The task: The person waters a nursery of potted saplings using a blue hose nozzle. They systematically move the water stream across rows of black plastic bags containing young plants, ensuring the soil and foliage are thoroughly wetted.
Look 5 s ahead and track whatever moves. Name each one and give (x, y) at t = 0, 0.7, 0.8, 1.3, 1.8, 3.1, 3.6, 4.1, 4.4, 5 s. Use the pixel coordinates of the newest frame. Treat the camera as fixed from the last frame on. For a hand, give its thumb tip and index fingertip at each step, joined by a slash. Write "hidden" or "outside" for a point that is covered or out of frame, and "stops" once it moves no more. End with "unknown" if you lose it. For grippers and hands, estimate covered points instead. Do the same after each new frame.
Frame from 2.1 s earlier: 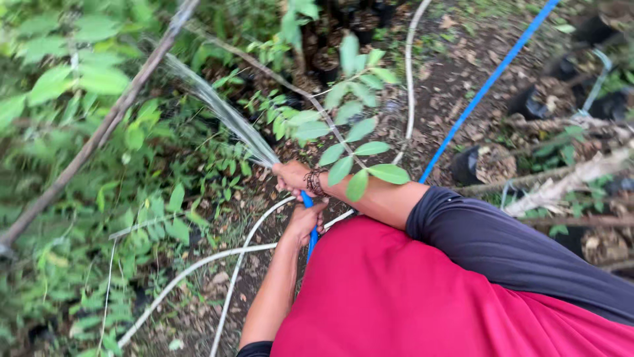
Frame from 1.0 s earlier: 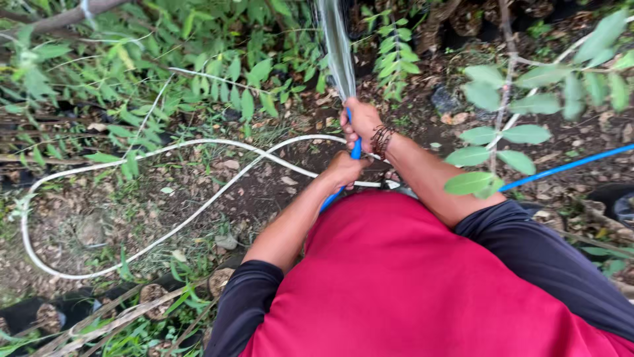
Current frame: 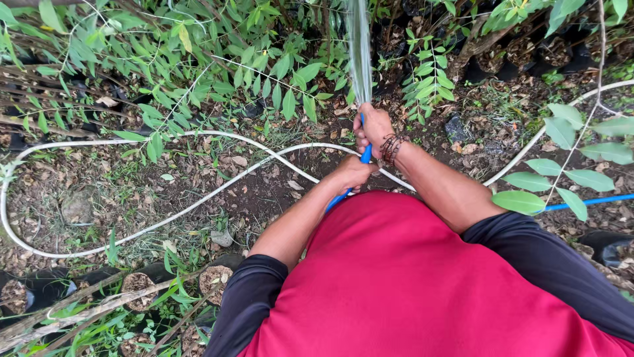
blue garden hose: (366, 155) (367, 156) (369, 156) (366, 156) (361, 161) (375, 167) (378, 174) stops
left hand: (380, 168)/(367, 175) (384, 167)/(371, 176) (385, 166)/(370, 177) (377, 169)/(364, 178) (370, 173)/(360, 181) (391, 180)/(376, 191) (393, 188)/(377, 198) stops
right hand: (360, 110)/(358, 125) (360, 113)/(359, 128) (360, 113)/(359, 128) (361, 112)/(359, 128) (357, 114)/(354, 133) (367, 125)/(366, 141) (367, 136)/(368, 150) (370, 140)/(370, 155) (370, 138)/(370, 153) (370, 136)/(368, 150)

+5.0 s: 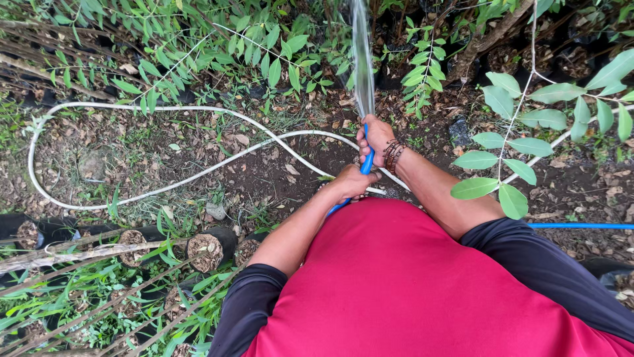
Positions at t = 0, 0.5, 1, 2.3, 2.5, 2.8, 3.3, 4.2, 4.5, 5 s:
blue garden hose: (368, 163) (368, 163) (368, 163) (367, 163) (364, 163) (362, 163) (358, 166) stops
left hand: (381, 176)/(366, 185) (381, 175)/(365, 184) (383, 174)/(366, 183) (381, 173)/(364, 183) (378, 174)/(362, 183) (375, 175)/(359, 184) (371, 177)/(356, 185) stops

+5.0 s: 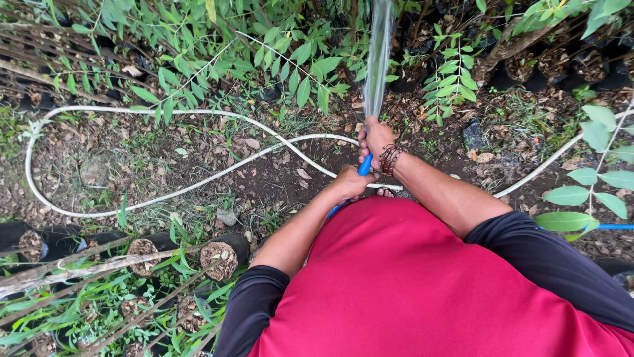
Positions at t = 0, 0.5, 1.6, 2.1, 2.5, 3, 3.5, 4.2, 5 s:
blue garden hose: (366, 165) (367, 166) (370, 167) (371, 166) (371, 165) (374, 166) (387, 162) (420, 139) (413, 148)
left hand: (378, 177)/(363, 187) (379, 179)/(363, 188) (381, 181)/(365, 190) (382, 181)/(366, 189) (382, 180)/(365, 188) (387, 181)/(374, 188) (396, 174)/(381, 179) (431, 156)/(414, 166) (421, 165)/(408, 172)
right hand: (368, 121)/(362, 137) (368, 124)/(364, 137) (369, 127)/(367, 140) (372, 125)/(367, 140) (375, 123)/(370, 137) (380, 122)/(374, 137) (392, 118)/(386, 132) (431, 87)/(423, 104) (423, 99)/(416, 115)

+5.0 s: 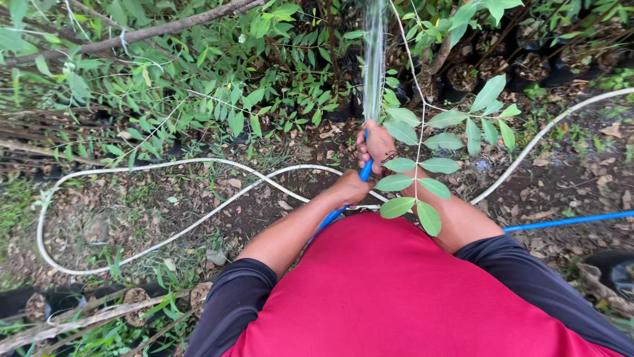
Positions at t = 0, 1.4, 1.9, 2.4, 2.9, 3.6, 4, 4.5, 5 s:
blue garden hose: (367, 170) (354, 177) (352, 178) (350, 179) (353, 185) (357, 191) (359, 196) (358, 196) (353, 196)
left hand: (377, 184)/(368, 192) (367, 190)/(351, 198) (364, 190)/(351, 200) (363, 191)/(350, 201) (364, 197)/(351, 208) (365, 204)/(352, 214) (367, 209)/(352, 219) stops
right hand: (365, 126)/(362, 140) (358, 134)/(353, 149) (354, 135)/(350, 149) (357, 137)/(351, 150) (361, 145)/(355, 158) (365, 156)/(359, 166) (365, 166)/(359, 174) (359, 167)/(355, 176) (355, 163)/(351, 174)

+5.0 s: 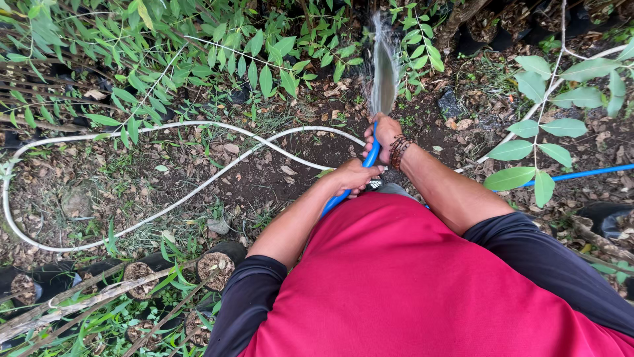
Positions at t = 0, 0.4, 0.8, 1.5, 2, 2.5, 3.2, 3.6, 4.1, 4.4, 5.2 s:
blue garden hose: (371, 155) (375, 150) (379, 151) (378, 153) (376, 152) (380, 151) (390, 143) (399, 139) (414, 131) (420, 128) (426, 126)
left hand: (384, 169)/(365, 180) (386, 166)/(371, 176) (389, 166)/(370, 176) (389, 168)/(370, 176) (390, 163)/(373, 173) (393, 162)/(377, 173) (406, 154)/(389, 166) (415, 150)/(397, 163) (431, 141)/(413, 155) (437, 136)/(423, 150) (444, 132)/(429, 148)
right hand: (374, 119)/(369, 131) (389, 111)/(381, 124) (397, 112)/(388, 122) (390, 111)/(381, 125) (385, 106)/(378, 119) (386, 105)/(380, 119) (386, 97)/(384, 112) (393, 91)/(391, 108) (408, 83)/(406, 99) (411, 80)/(410, 97) (416, 76)/(414, 95)

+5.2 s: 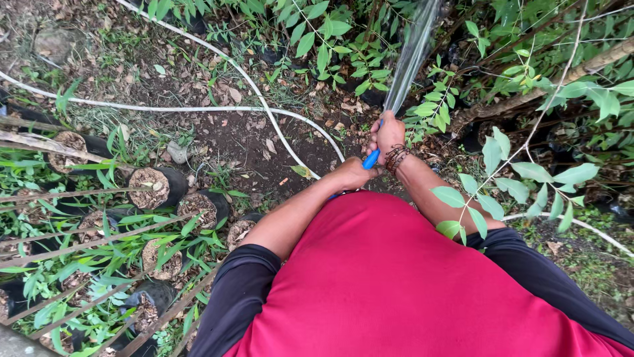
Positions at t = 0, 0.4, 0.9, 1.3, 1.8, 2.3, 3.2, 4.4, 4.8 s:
blue garden hose: (371, 159) (372, 159) (373, 160) (373, 161) (374, 163) (374, 165) (389, 160) (416, 163) (418, 165)
left hand: (381, 173)/(364, 180) (382, 172)/(366, 181) (383, 174)/(366, 181) (384, 174)/(365, 182) (385, 177)/(368, 183) (385, 177)/(368, 184) (400, 172)/(381, 181) (425, 177)/(408, 184) (428, 177)/(412, 185)
right hand: (386, 113)/(376, 128) (384, 115)/(377, 127) (384, 116)/(376, 128) (385, 116)/(376, 129) (385, 117)/(377, 132) (382, 118)/(375, 134) (397, 112)/(389, 129) (422, 116)/(416, 133) (422, 116)/(418, 134)

